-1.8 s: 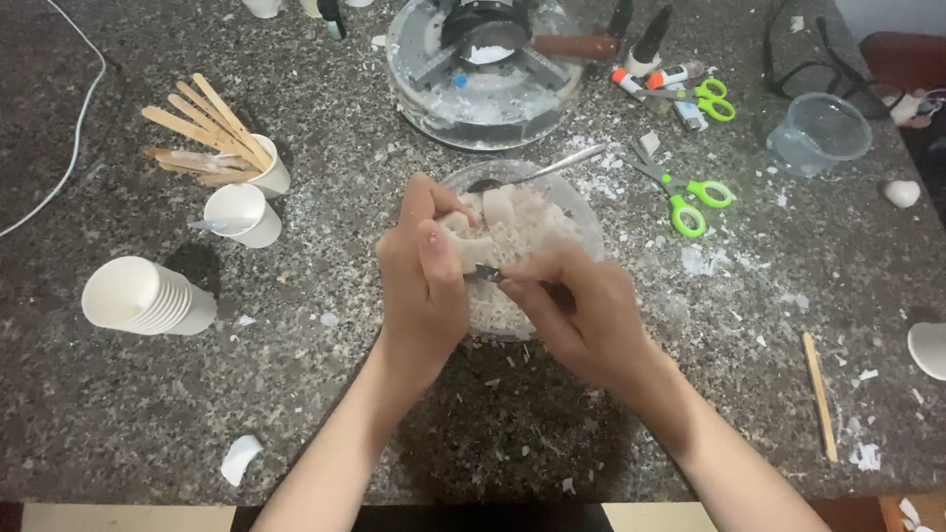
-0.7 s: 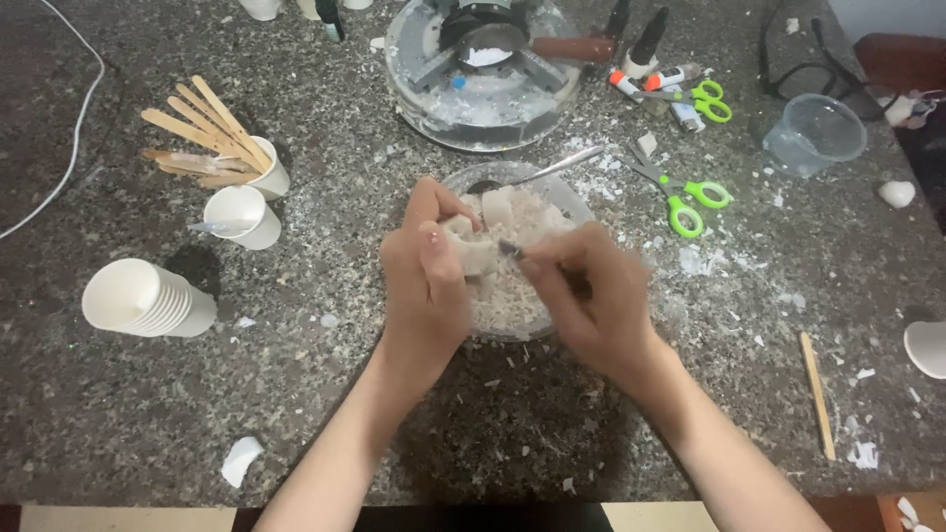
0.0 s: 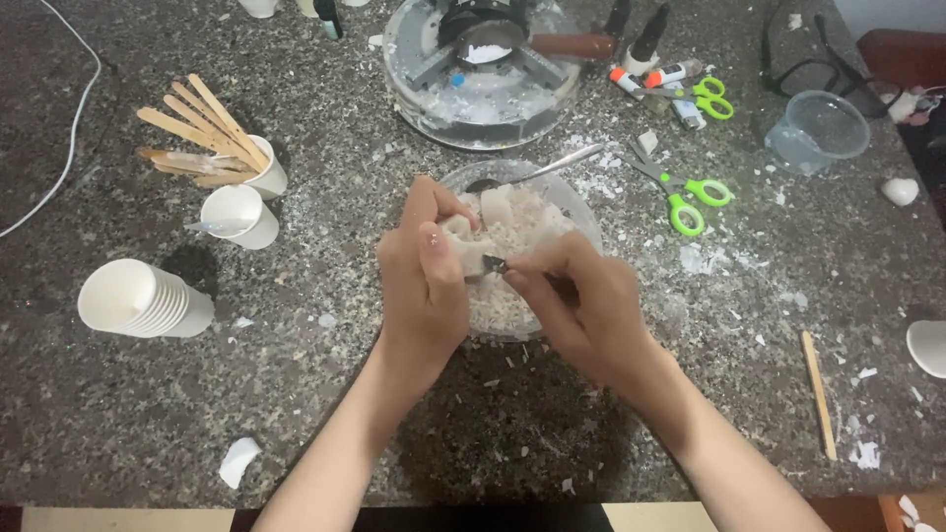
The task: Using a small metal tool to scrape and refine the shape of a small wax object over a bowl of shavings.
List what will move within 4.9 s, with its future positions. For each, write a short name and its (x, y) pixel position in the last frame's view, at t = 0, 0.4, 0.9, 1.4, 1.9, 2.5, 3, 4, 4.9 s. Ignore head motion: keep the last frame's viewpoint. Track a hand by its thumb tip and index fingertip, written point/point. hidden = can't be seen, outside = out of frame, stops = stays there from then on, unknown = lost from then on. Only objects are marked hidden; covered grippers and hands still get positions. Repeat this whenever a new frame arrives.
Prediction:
small metal blade: (495, 265) (523, 235) (485, 280) (495, 267) (503, 257) (487, 281) (490, 278) (530, 225) (489, 280)
right hand: (518, 273)/(517, 267) (541, 249)/(538, 239) (514, 286)/(509, 279) (521, 274)/(519, 270) (525, 264)/(523, 256) (511, 284)/(510, 276) (515, 285)/(510, 278) (550, 237)/(542, 236) (514, 285)/(512, 278)

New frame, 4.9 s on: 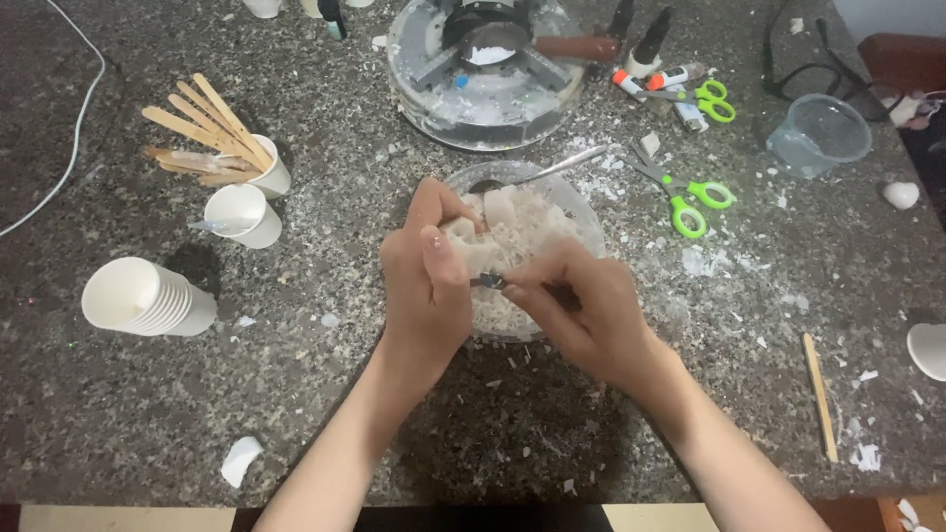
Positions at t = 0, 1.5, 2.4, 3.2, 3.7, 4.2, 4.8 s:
small metal blade: (491, 281) (492, 283) (502, 267) (499, 271) (493, 273) (503, 263) (534, 226)
right hand: (516, 286)/(515, 278) (519, 288)/(515, 278) (523, 274)/(522, 264) (522, 276)/(521, 266) (518, 284)/(519, 274) (524, 271)/(523, 262) (551, 239)/(553, 231)

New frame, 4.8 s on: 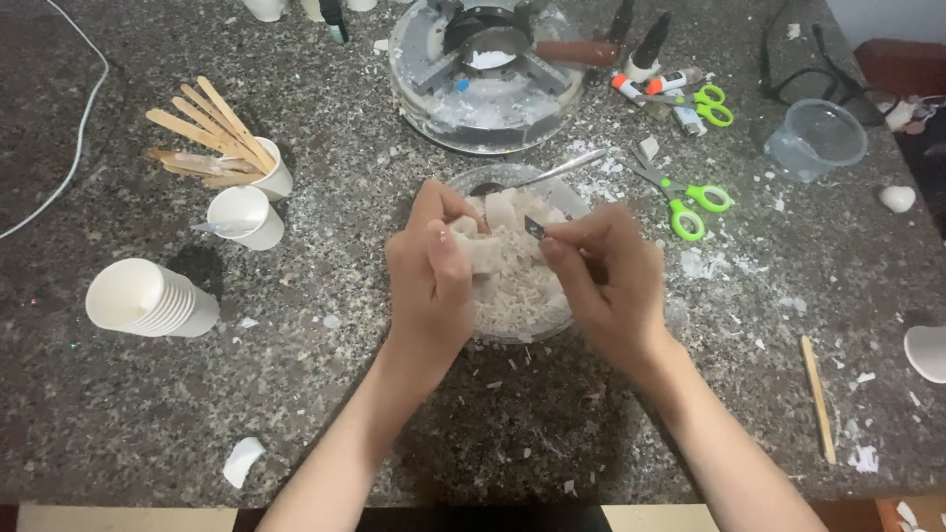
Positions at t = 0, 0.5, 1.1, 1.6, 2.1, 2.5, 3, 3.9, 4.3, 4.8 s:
small white wax figure: (475, 247) (483, 180) (484, 168) (450, 156) (460, 189) (463, 196) (461, 201) stops
small metal blade: (535, 229) (570, 183) (544, 176) (507, 172) (475, 212) (486, 193) (484, 198) (486, 206) (475, 219) (478, 207)
left hand: (438, 231)/(485, 240) (501, 199)/(453, 127) (512, 193)/(502, 122) (452, 180)/(466, 134) (418, 148)/(463, 166) (418, 156)/(478, 181) (418, 161)/(473, 187) (422, 167)/(471, 197) (423, 182)/(462, 210) (433, 172)/(471, 201)
right hand: (552, 242)/(554, 234) (584, 201)/(578, 192) (573, 187)/(571, 170) (528, 183)/(523, 174) (495, 225)/(477, 167) (500, 208)/(475, 181) (502, 218)/(482, 196) (498, 222)/(481, 199) (493, 236)/(479, 209) (497, 222)/(484, 213)

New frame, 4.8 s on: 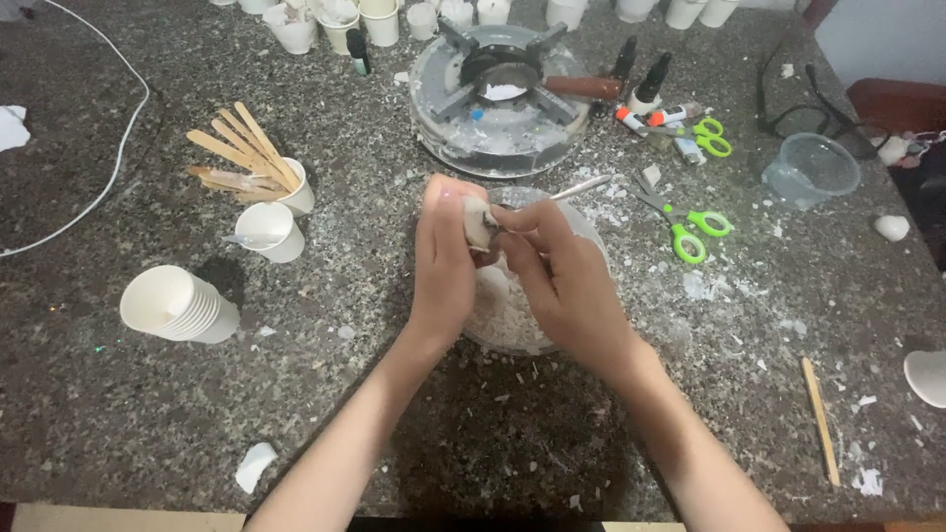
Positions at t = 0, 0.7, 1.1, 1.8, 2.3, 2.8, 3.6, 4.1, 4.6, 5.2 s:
small metal blade: (491, 223) (485, 233) (477, 247) (496, 227) (480, 240) (479, 251) (498, 230) (484, 251) (478, 257) (476, 257)
left hand: (450, 191)/(484, 218) (439, 191)/(474, 222) (436, 186)/(476, 218) (455, 193)/(490, 220) (435, 171)/(476, 201) (427, 187)/(481, 210) (444, 200)/(487, 229) (434, 197)/(492, 224) stops
right hand: (509, 237)/(497, 229) (496, 253)/(491, 231) (490, 267)/(487, 233) (499, 246)/(488, 224) (495, 256)/(492, 207) (498, 263)/(498, 229) (512, 242)/(496, 223) (494, 262)/(487, 228) (490, 270)/(484, 231) (493, 278)/(491, 234)

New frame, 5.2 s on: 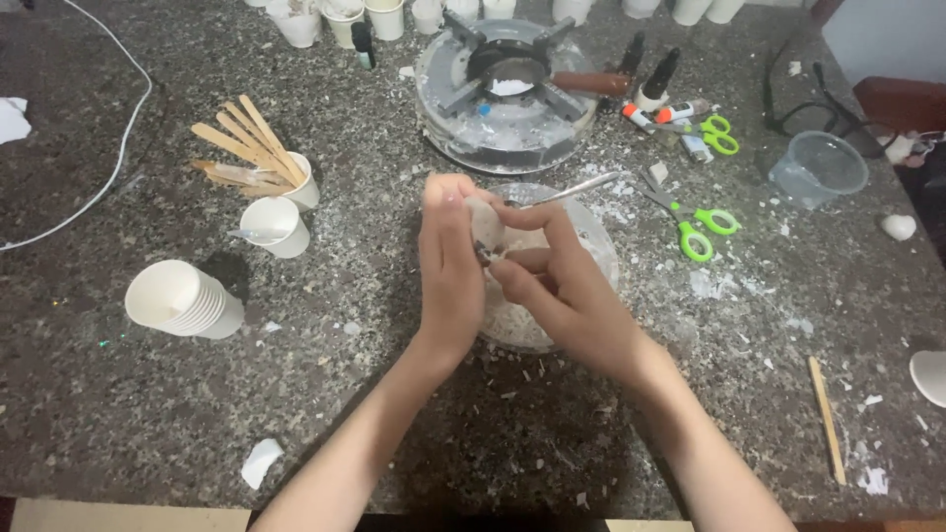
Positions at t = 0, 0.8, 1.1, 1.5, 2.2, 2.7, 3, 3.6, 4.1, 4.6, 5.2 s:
small metal blade: (485, 253) (485, 255) (486, 254) (507, 231) (490, 250) (484, 259) (505, 233) (509, 234) (503, 248) (489, 260) (482, 270)
left hand: (444, 194)/(489, 224) (444, 200)/(489, 223) (441, 197)/(486, 223) (442, 206)/(487, 228) (435, 200)/(480, 215) (435, 205)/(477, 214) (437, 208)/(480, 219) (447, 211)/(486, 223) (442, 213)/(486, 219) (434, 208)/(476, 208) (430, 210)/(476, 212)
right hand: (502, 274)/(499, 230) (496, 269)/(487, 228) (494, 266)/(487, 228) (517, 245)/(497, 229) (499, 265)/(487, 234) (498, 275)/(484, 232) (525, 251)/(503, 232) (525, 252)/(503, 233) (521, 262)/(500, 233) (510, 276)/(498, 240) (501, 285)/(487, 234)

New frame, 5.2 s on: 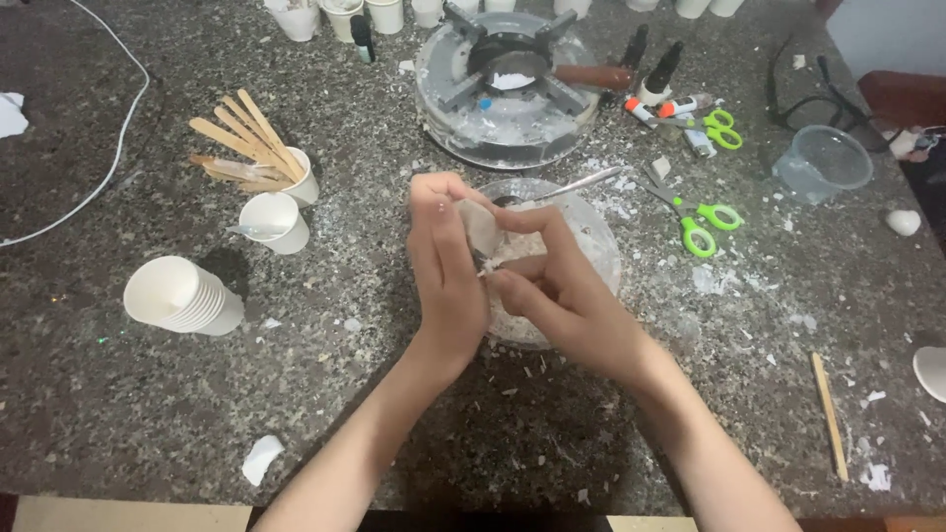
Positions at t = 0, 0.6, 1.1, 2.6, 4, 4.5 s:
small metal blade: (482, 265) (505, 231) (499, 243) (501, 233) (491, 265) (508, 230)
left hand: (428, 204)/(475, 206) (436, 205)/(478, 214) (431, 204)/(480, 220) (437, 217)/(483, 224) (437, 215)/(479, 221) (446, 218)/(490, 223)
right hand: (501, 280)/(486, 229) (527, 249)/(503, 223) (517, 259)/(501, 231) (523, 250)/(502, 230) (514, 276)/(498, 230) (533, 249)/(511, 233)

